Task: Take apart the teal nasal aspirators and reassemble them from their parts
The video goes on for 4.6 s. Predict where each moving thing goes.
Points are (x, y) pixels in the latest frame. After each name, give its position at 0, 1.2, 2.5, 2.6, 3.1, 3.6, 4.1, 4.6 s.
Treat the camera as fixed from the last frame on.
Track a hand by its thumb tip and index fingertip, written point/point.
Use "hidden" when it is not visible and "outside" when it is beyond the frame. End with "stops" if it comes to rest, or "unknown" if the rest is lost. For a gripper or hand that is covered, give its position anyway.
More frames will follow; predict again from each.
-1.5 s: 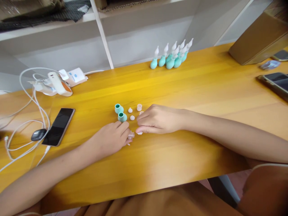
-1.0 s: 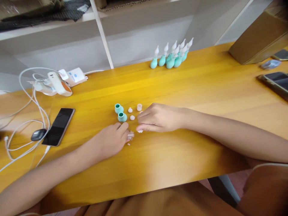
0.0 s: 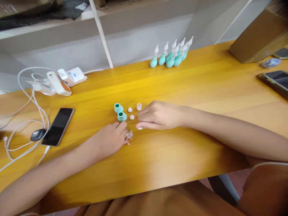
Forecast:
teal aspirator bulb: hidden (109, 132) (118, 134) (117, 133) (94, 115) (105, 103) (109, 98) (115, 101)
white nozzle tip: (140, 128) (133, 134) (129, 101) stops
clear plastic collar: (129, 135) (121, 128) (125, 134) (125, 133) (116, 106) hidden (136, 96) (136, 98)
left hand: (129, 141)/(124, 135) (133, 137)/(125, 135) (123, 137)/(119, 137) (122, 137)/(120, 136) (114, 119)/(106, 108) unknown
right hand: (137, 128)/(148, 126) (133, 131)/(142, 137) (124, 97)/(132, 99) (124, 98)/(132, 100) (104, 93)/(131, 105) (115, 45)/(144, 86) (129, 95)/(140, 93) (129, 97)/(141, 97)

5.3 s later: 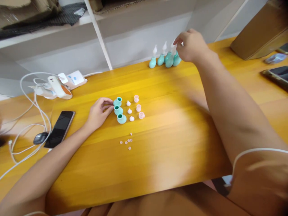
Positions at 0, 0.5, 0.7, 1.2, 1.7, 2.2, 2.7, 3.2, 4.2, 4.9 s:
teal aspirator bulb: (169, 62) (169, 62) (169, 62) (169, 61) (160, 67) (133, 86) (104, 114) (110, 123) hidden (111, 177)
white nozzle tip: hidden hidden hidden hidden hidden hidden (112, 98) (118, 115) (125, 116) (120, 115)
clear plastic collar: hidden hidden hidden hidden hidden (139, 67) (111, 105) (117, 119) (126, 136) (118, 180)
left hand: (114, 107)/(111, 103) (113, 105)/(111, 100) (113, 103)/(112, 94) (119, 102)/(118, 98) (116, 103)/(118, 99) (103, 94)/(107, 92) (118, 112)/(113, 115) (122, 121)/(118, 119) (125, 143)/(120, 143) (114, 177)/(109, 185)
right hand: (183, 46)/(177, 54) (178, 46)/(173, 50) (179, 46)/(173, 50) (174, 49)/(170, 52) unknown

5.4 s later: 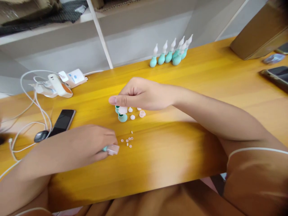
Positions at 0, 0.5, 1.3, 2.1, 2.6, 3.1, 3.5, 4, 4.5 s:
teal aspirator bulb: (103, 150) (89, 117) (85, 121) (118, 139) (110, 127) (102, 115) (100, 109) stops
white nozzle tip: (123, 110) (117, 112) (118, 121) (126, 97) (130, 96) (129, 92) (128, 97) (124, 98) (125, 95)
clear plastic collar: (111, 145) (102, 111) (89, 118) (124, 139) (125, 136) (110, 113) (108, 101) stops
right hand: (104, 107)/(132, 111) (99, 102)/(124, 117) (101, 109)/(126, 125) (108, 88)/(142, 93) (122, 91)/(139, 95) (126, 88)/(132, 89) (125, 91)/(131, 92) (128, 95)/(124, 100) (127, 95)/(126, 93)

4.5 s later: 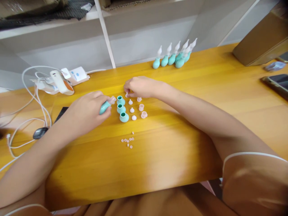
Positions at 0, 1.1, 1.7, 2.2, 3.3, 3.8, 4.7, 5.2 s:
teal aspirator bulb: (104, 107) hidden (112, 87) (116, 92) (122, 91) (120, 90) stops
teal aspirator bulb: (156, 64) (156, 64) (156, 64) (156, 64) (156, 64) (157, 61) (107, 101) (107, 106)
white nozzle tip: (160, 50) (160, 50) (160, 50) (160, 50) (160, 50) (160, 50) (116, 84) (119, 94)
clear plastic collar: (112, 100) hidden hidden hidden (136, 89) (136, 89) hidden hidden
clear plastic collar: hidden hidden hidden hidden hidden hidden (110, 94) (111, 101)
left hand: (108, 107)/(112, 104) (118, 103)/(104, 90) (107, 86)/(104, 81) (114, 94)/(112, 89) (114, 94)/(113, 90) (110, 93)/(110, 89) (117, 99)/(111, 102) (120, 101)/(116, 97)
right hand: (129, 95)/(128, 93) (100, 86)/(129, 95) (132, 86)/(144, 85) (131, 91)/(141, 91) (167, 54)/(171, 64) (156, 56)/(160, 59) (111, 77)/(113, 82) (101, 84)/(128, 98)

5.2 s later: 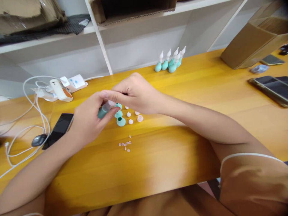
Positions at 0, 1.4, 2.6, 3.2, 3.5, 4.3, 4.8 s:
teal aspirator bulb: (103, 112) (110, 127) (91, 123) (91, 117) (91, 118) (101, 121) (105, 121)
white nozzle tip: (111, 103) (123, 106) (122, 112) (118, 118) (119, 116) (122, 92) (123, 94)
clear plastic collar: (107, 107) (119, 120) (101, 116) (95, 107) (95, 108) (122, 140) (110, 116)
left hand: (116, 107)/(112, 104) (116, 126)/(121, 125) (113, 122)/(104, 123) (119, 123)/(102, 115) (112, 118)/(103, 115) (116, 142)/(119, 146) (104, 129)/(110, 123)
right hand: (96, 94)/(123, 105) (101, 100)/(130, 110) (105, 107)/(132, 109) (102, 112)/(122, 121) (101, 111)/(127, 115) (119, 87)/(124, 87) (112, 79)/(123, 87)

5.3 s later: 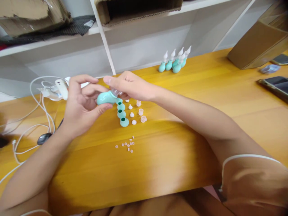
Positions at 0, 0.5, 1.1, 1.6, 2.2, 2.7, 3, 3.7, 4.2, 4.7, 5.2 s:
teal aspirator bulb: (106, 98) (107, 92) (115, 93) stops
teal aspirator bulb with collar: (162, 67) (162, 67) (162, 67) (162, 67) (161, 67) (120, 82) (102, 100) (125, 128) (108, 138) (100, 120) (113, 121)
white nozzle tip: (166, 55) (166, 55) (166, 55) (166, 55) (153, 60) (133, 69) (111, 78) (134, 126) (143, 116) (140, 113) (134, 126)
clear plastic collar: (116, 92) (132, 91) (136, 91) (135, 89) stops
left hand: (115, 106)/(98, 89) (109, 92)/(101, 86) (112, 96)/(109, 92) (112, 97)/(112, 93) (110, 95)/(112, 91) (102, 87)/(105, 84) (114, 100)/(112, 102) (130, 132)/(122, 134) (113, 140)/(101, 142) (117, 128)/(105, 126) (133, 128)/(123, 124)
right hand: (97, 71)/(125, 89) (127, 80)/(135, 83) (129, 88)/(137, 86) (127, 80)/(138, 84) (161, 58)/(160, 61) (119, 62)/(122, 72) (101, 80)/(108, 83) (128, 122)/(138, 130) (133, 112)/(143, 121) (131, 110)/(148, 116) (127, 116)/(134, 130)

